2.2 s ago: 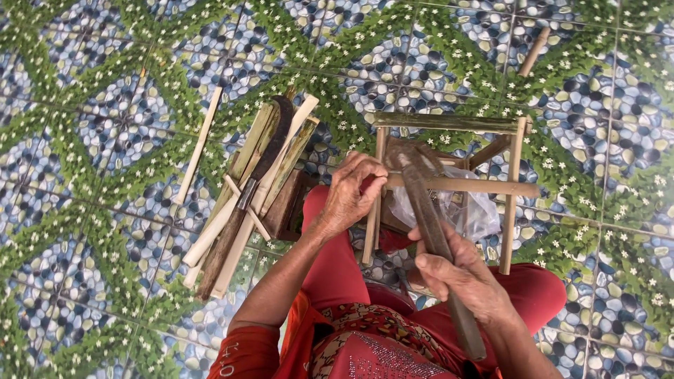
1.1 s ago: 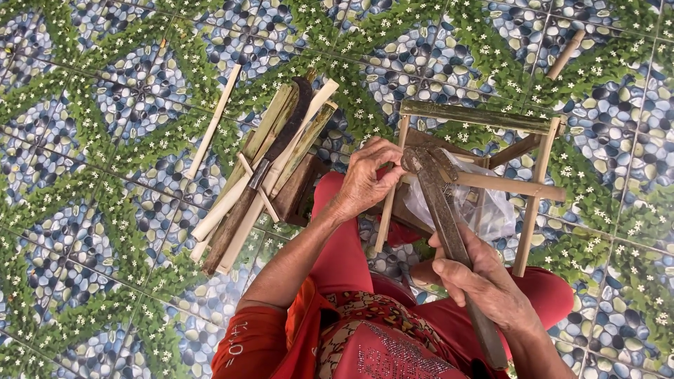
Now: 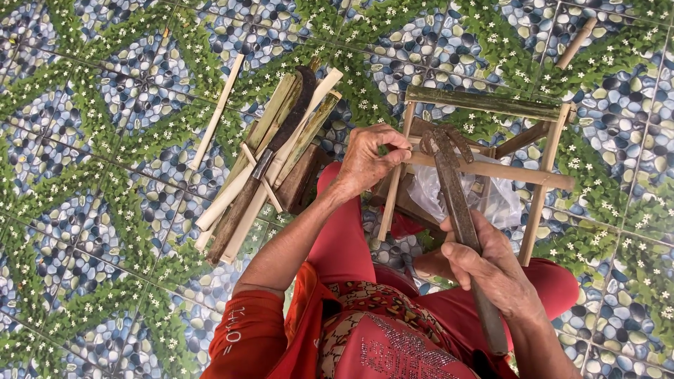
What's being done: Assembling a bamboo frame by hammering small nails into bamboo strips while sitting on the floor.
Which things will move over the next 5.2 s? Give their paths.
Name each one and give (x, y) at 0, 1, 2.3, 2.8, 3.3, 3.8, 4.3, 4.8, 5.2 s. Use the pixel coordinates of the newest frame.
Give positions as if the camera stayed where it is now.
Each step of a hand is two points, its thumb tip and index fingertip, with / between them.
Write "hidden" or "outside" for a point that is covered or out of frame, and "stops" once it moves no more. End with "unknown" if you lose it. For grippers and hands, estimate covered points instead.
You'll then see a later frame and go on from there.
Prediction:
claw hammer with wooden handle: (462, 221) (480, 145) (480, 139) (482, 137) (483, 135) (478, 135) stops
right hand: (447, 246)/(440, 234) (456, 175)/(471, 170) (455, 171)/(470, 169) (452, 170)/(467, 170) stops

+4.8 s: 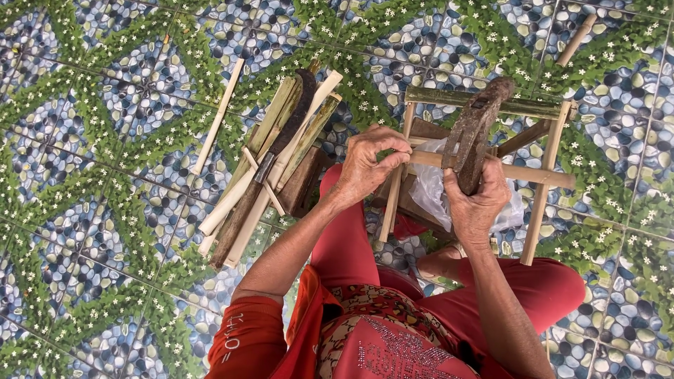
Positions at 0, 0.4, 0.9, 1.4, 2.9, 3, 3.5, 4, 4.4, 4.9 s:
claw hammer with wooden handle: (475, 136) (473, 135) (475, 137) (476, 138) (471, 142) (472, 146) (462, 225) (452, 219) (456, 220) (458, 222)
right hand: (449, 169)/(465, 170) (450, 169)/(464, 170) (449, 170)/(464, 170) (449, 171)/(464, 170) (449, 176)/(465, 172) (448, 181)/(466, 173) (452, 241)/(447, 216) (438, 241)/(450, 210) (440, 238)/(450, 202) (443, 236)/(451, 215)

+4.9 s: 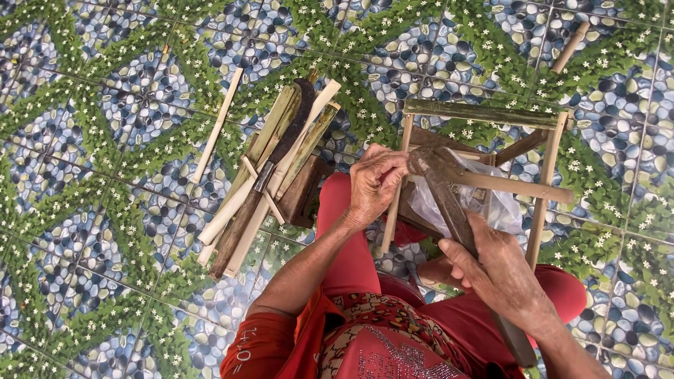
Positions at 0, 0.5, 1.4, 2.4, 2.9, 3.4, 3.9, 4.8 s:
claw hammer with wooden handle: (459, 231) (463, 234) (471, 230) (480, 229) (492, 224) (497, 219) (480, 227) (466, 234)
right hand: (445, 246)/(452, 223) (446, 248)/(455, 221) (450, 245)/(454, 236) (462, 250)/(463, 238) (473, 249)/(472, 237) (477, 245)/(477, 234) (466, 244)/(471, 233) (454, 251)/(460, 220)

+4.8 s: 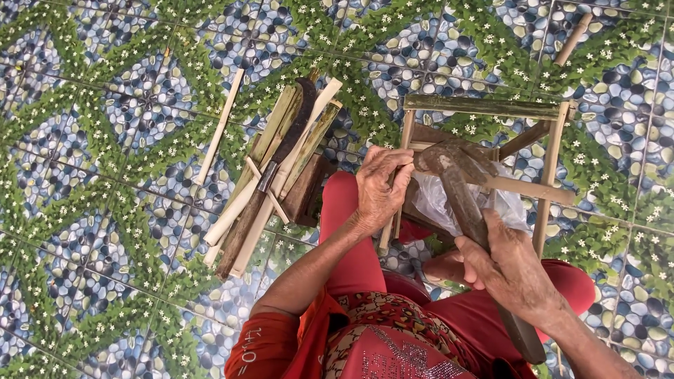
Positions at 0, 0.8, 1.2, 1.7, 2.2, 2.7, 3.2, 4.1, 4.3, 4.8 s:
claw hammer with wooden handle: (473, 230) (469, 228) (467, 225) (465, 218) (472, 187) (469, 185) stops
flat tan bamboo strip: (494, 182) (487, 196) (493, 184) (495, 180) (492, 178) (491, 178) (488, 178) (484, 176) stops
left hand: (412, 162)/(412, 159) (408, 162)/(408, 160) (407, 161)/(407, 161) (409, 161)/(408, 163) (408, 161)/(410, 162) (409, 161)/(410, 163) (400, 161)/(408, 159) (393, 163)/(405, 153) (401, 173)/(405, 151) (401, 166)/(407, 152)
right hand: (460, 247)/(466, 216) (451, 239)/(459, 218) (452, 234)/(458, 224) (451, 228)/(459, 226) (456, 191)/(466, 170) (455, 191)/(462, 170) (454, 192)/(460, 167) (451, 192)/(460, 163) stops

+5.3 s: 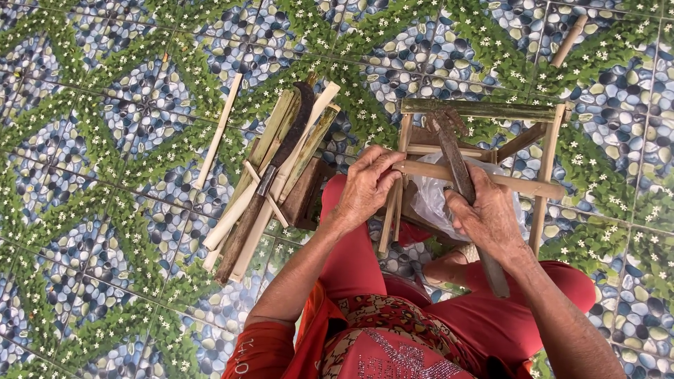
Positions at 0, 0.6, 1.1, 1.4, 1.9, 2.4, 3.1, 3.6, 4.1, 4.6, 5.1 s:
left hand: (399, 172)/(405, 155) (401, 182)/(400, 158) (396, 182)/(397, 157) (397, 181)/(399, 157) (400, 169)/(408, 160) (404, 166)/(409, 164) (405, 155)/(408, 156) (406, 152)/(408, 152) (405, 161)/(410, 161) (397, 174)/(403, 154) (400, 169)/(403, 153)
right hand: (448, 196)/(453, 172) (452, 195)/(457, 171) (453, 198)/(465, 164) (451, 199)/(461, 164) (452, 200)/(460, 164) (452, 200)/(459, 164) (459, 197)/(456, 183) (459, 196)/(457, 194) (460, 197)/(462, 169) (458, 197)/(463, 165) (457, 196)/(462, 160)

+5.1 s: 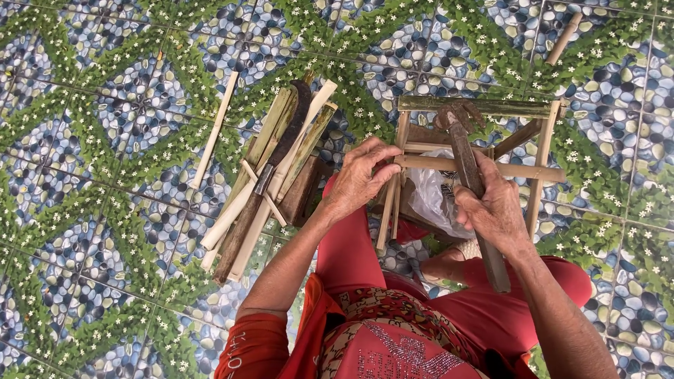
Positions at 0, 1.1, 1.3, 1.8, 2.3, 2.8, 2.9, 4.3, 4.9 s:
claw hammer with wooden handle: (471, 181) (504, 197) (486, 233) (465, 219) (456, 210) (457, 210) (459, 208) (481, 221) (481, 221)
flat tan bamboo strip: (479, 167) (473, 173) (476, 175) (480, 182) (477, 192) (471, 190) (466, 186) (489, 164) (487, 161)
small metal nail: (404, 160) (404, 166) (405, 166) (413, 175) (414, 187) (411, 183) (406, 179) (414, 156) hidden
left hand: (399, 165)/(401, 150) (399, 174)/(400, 160) (399, 176)/(400, 160) (409, 187)/(406, 165) (410, 197)/(408, 175) (403, 194)/(402, 173) (399, 188)/(397, 170) (411, 164)/(412, 149) (418, 167)/(417, 150)
right hand: (455, 192)/(460, 157) (484, 218)/(485, 202) (481, 271)/(492, 261) (446, 236)/(464, 218) (444, 210)/(459, 208) (449, 218)/(464, 207) (444, 232)/(454, 221) (418, 157)/(421, 156) (478, 146)/(473, 143)

